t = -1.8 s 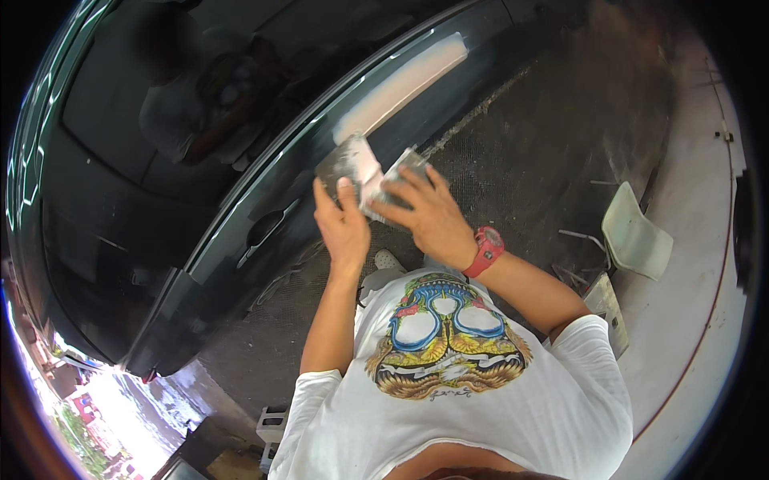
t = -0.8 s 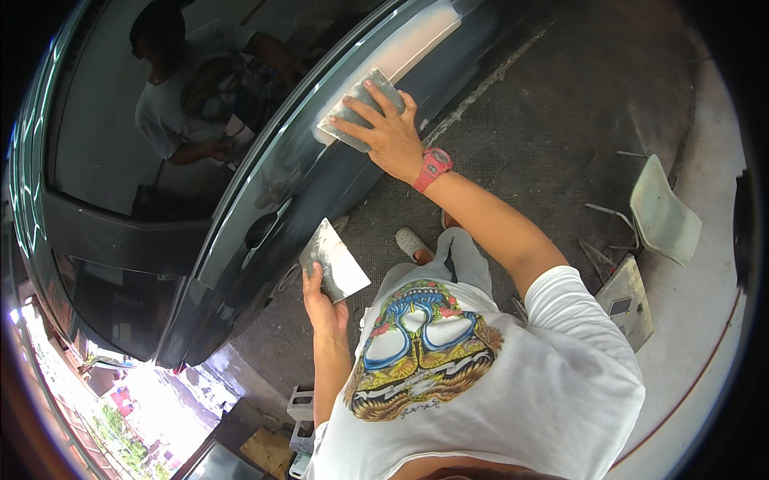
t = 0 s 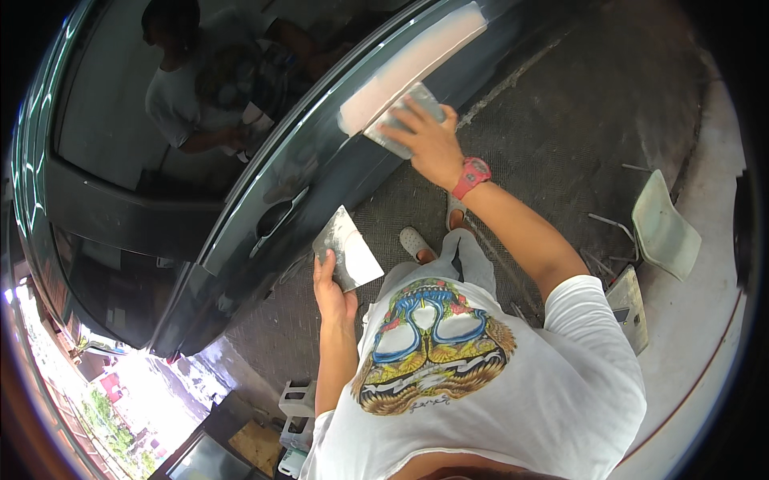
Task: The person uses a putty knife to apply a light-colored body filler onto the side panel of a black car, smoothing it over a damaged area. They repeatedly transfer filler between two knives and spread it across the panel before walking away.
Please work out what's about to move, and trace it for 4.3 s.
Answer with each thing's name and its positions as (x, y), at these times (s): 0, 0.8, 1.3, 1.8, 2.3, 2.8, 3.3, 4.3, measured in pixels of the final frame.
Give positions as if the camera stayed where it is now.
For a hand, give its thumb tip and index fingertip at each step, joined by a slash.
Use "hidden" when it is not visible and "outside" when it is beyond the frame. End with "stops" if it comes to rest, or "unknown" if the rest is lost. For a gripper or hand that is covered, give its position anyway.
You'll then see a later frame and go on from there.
flat metal putty knife: (346, 248) (352, 237) (361, 211) (374, 188) (386, 177) (403, 131) (361, 129) (336, 193)
flat metal putty knife: (404, 120) (428, 61) (445, 50) (461, 41) (462, 40) (464, 104) (379, 184) (486, 33)
left hand: (329, 251)/(330, 236) (334, 237)/(334, 223) (341, 210)/(342, 197) (355, 184)/(356, 172) (368, 175)/(366, 163) (391, 123)/(380, 114) (345, 132)/(356, 118) (318, 184)/(328, 170)
right hand: (420, 141)/(381, 127) (441, 84)/(406, 64) (455, 75)/(422, 52) (466, 65)/(437, 41) (468, 64)/(442, 41) (475, 129)/(441, 103) (398, 219)/(356, 193) (489, 53)/(487, 20)

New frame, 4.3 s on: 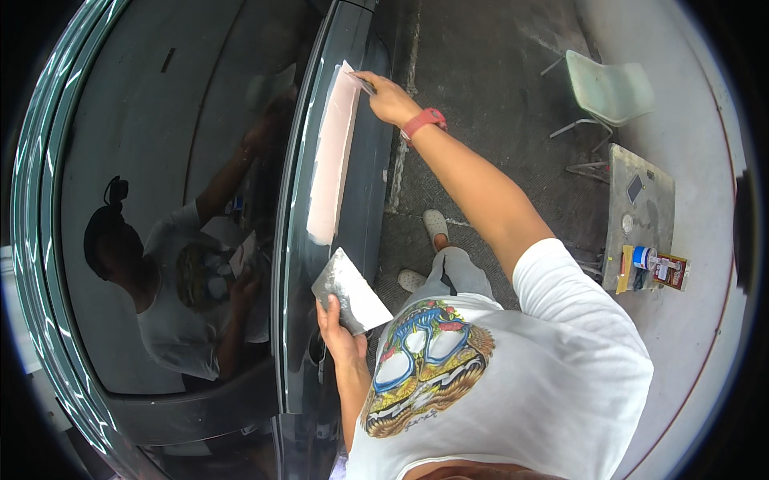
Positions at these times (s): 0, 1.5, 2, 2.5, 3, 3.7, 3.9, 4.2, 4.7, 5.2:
flat metal putty knife: (350, 292) (355, 290) (348, 296) (346, 295) (345, 298) (346, 294) (345, 294) (344, 293) (336, 280) (325, 268)
flat metal putty knife: (362, 83) (346, 120) (347, 192) (365, 175) (362, 59) (342, 157) (346, 184) (350, 219) (381, 249) (374, 294)
left hand: (331, 295)/(331, 279) (336, 293)/(337, 279) (329, 298)/(329, 281) (326, 298)/(326, 279) (326, 303)/(325, 288) (327, 296)/(327, 280) (324, 297)/(324, 280) (323, 296)/(323, 280) (317, 286)/(313, 274) (310, 276)/(311, 261)
right hand: (376, 97)/(354, 72) (362, 137)/(337, 109) (363, 210)/(332, 179) (386, 199)/(365, 169) (378, 76)/(357, 51) (361, 175)/(328, 144) (365, 201)/(330, 171) (365, 236)/(333, 208) (403, 256)/(367, 241) (399, 321)/(361, 331)

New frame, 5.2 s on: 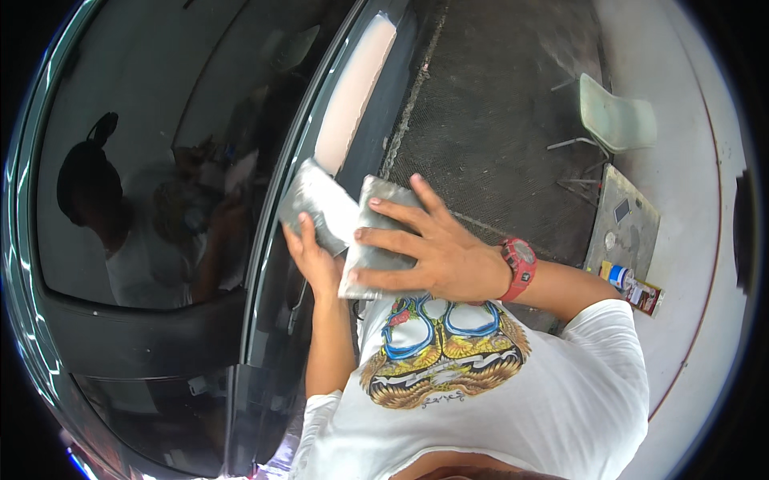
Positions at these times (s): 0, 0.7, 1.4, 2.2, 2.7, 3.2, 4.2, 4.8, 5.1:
flat metal putty knife: (320, 208) (337, 283) (347, 308) (313, 297) (359, 323) (353, 329) (355, 315) (351, 305) (354, 300)
flat metal putty knife: (382, 238) (383, 135) (310, 126) (356, 217) (296, 227) (301, 205) (321, 163) (330, 136) (329, 95)
left hand: (301, 213)/(303, 199) (323, 289)/(323, 275) (332, 315)/(333, 306) (301, 307)/(298, 298) (347, 331)/(347, 321) (342, 338)/(341, 327) (343, 323)/(343, 312) (338, 311)/(338, 302) (339, 306)/(340, 296)
right hand: (404, 276)/(362, 280) (400, 109)/(375, 122) (308, 153)/(299, 126) (377, 242)/(352, 235) (307, 257)/(288, 249) (307, 233)/(293, 225) (323, 190)/(309, 170) (330, 162)/(318, 141) (327, 109)/(321, 90)

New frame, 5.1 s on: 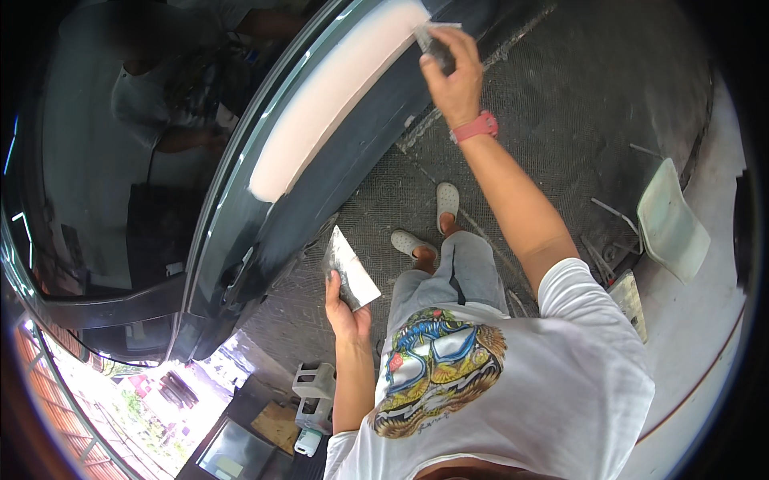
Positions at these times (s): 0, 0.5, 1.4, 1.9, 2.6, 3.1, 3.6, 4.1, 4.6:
flat metal putty knife: (350, 270) (355, 265) (371, 273) (382, 248) (388, 264) (364, 284) (356, 280) (394, 223) (400, 169)
flat metal putty knife: (437, 46) (432, 165) (405, 268) (418, 253) (447, 217) (372, 264) (353, 265) (394, 209) (399, 153)
left hand: (333, 273)/(337, 258) (337, 268)/(337, 253) (355, 279)/(356, 263) (370, 260)/(367, 245) (372, 266)/(380, 251) (347, 287)/(357, 276) (342, 279)/(351, 271) (382, 220)/(388, 215) (387, 168)/(393, 160)
right hand: (425, 60)/(431, 34) (428, 176)/(418, 148) (427, 291)/(395, 269) (443, 274)/(405, 271) (454, 235)/(447, 211) (410, 290)/(418, 279) (392, 345)/(398, 340) (434, 246)/(433, 230) (424, 222)/(422, 211)

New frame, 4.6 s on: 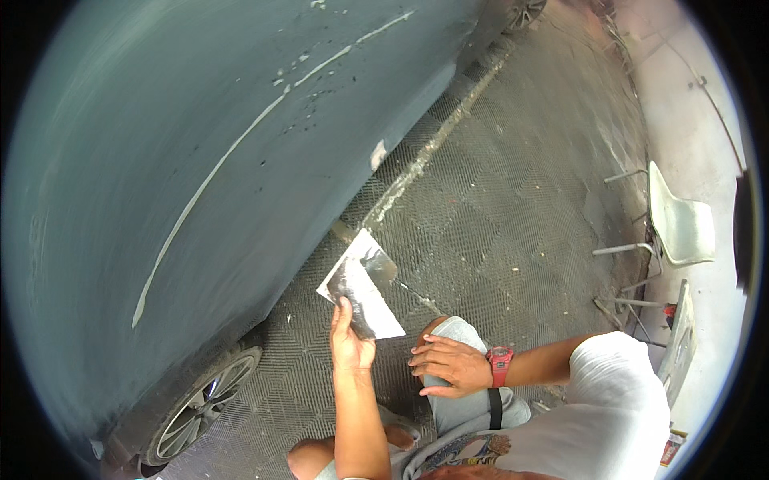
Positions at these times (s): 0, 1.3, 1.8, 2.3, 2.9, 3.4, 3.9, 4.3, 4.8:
flat metal putty knife: (364, 300) (304, 360) (325, 344) (314, 394) (321, 422) stops
flat metal putty knife: (361, 269) (372, 350) (377, 287) (388, 187) (308, 80) (269, 90) (345, 43) (353, 87) (366, 54)
left hand: (340, 299)/(349, 285) (291, 374)/(282, 359) (306, 350)/(302, 332) (297, 417)/(280, 395) (309, 430)/(304, 417) stops
right hand: (424, 391)/(417, 371) (397, 353)/(363, 374) (402, 299)/(362, 298) (393, 215)/(376, 172) (335, 125)/(264, 97) (307, 129)/(220, 113) (363, 87)/(307, 46) (370, 112)/(319, 97) (385, 84)/(339, 59)

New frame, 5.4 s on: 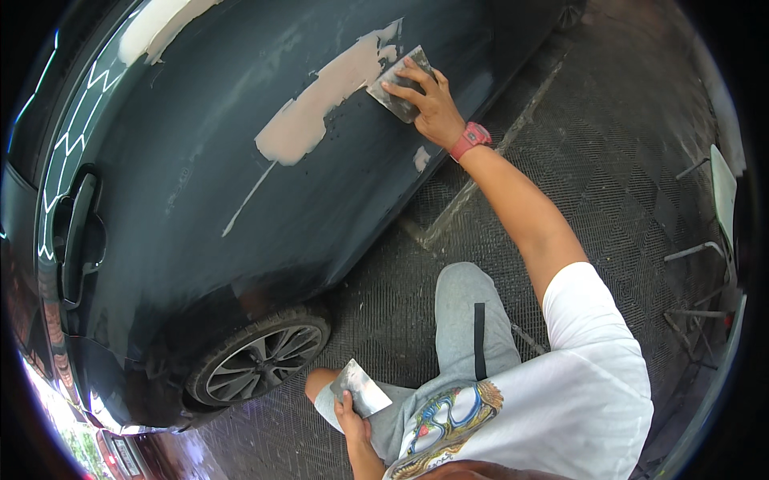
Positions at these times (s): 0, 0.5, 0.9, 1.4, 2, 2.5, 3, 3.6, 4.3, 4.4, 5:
flat metal putty knife: (359, 389) (358, 381) (332, 312) (330, 311) (348, 316) (360, 318) (299, 376) (337, 398) (335, 398) (334, 398) (334, 390)
flat metal putty knife: (401, 84) (370, 91) (384, 235) (369, 349) (385, 300) (392, 275) (431, 141) (392, 69) (419, 26) (413, 33) (307, 133)
left hand: (346, 392)/(346, 382) (342, 382)/(342, 373) (315, 323)/(309, 309) (317, 319)/(320, 309) (331, 319)/(339, 310) (338, 314)/(337, 307) (280, 381)/(279, 365) (323, 399)/(326, 389) (321, 400)/(324, 389) (320, 400)/(324, 389) (320, 392)/(323, 383)
right hand: (423, 100)/(385, 84) (385, 110)/(370, 70) (402, 239)/(372, 216) (395, 349)/(356, 364) (399, 315)/(382, 283) (414, 298)/(374, 291) (438, 145)/(434, 114) (398, 84)/(392, 46) (420, 49)/(413, 14) (410, 54)/(404, 18) (310, 164)/(305, 106)

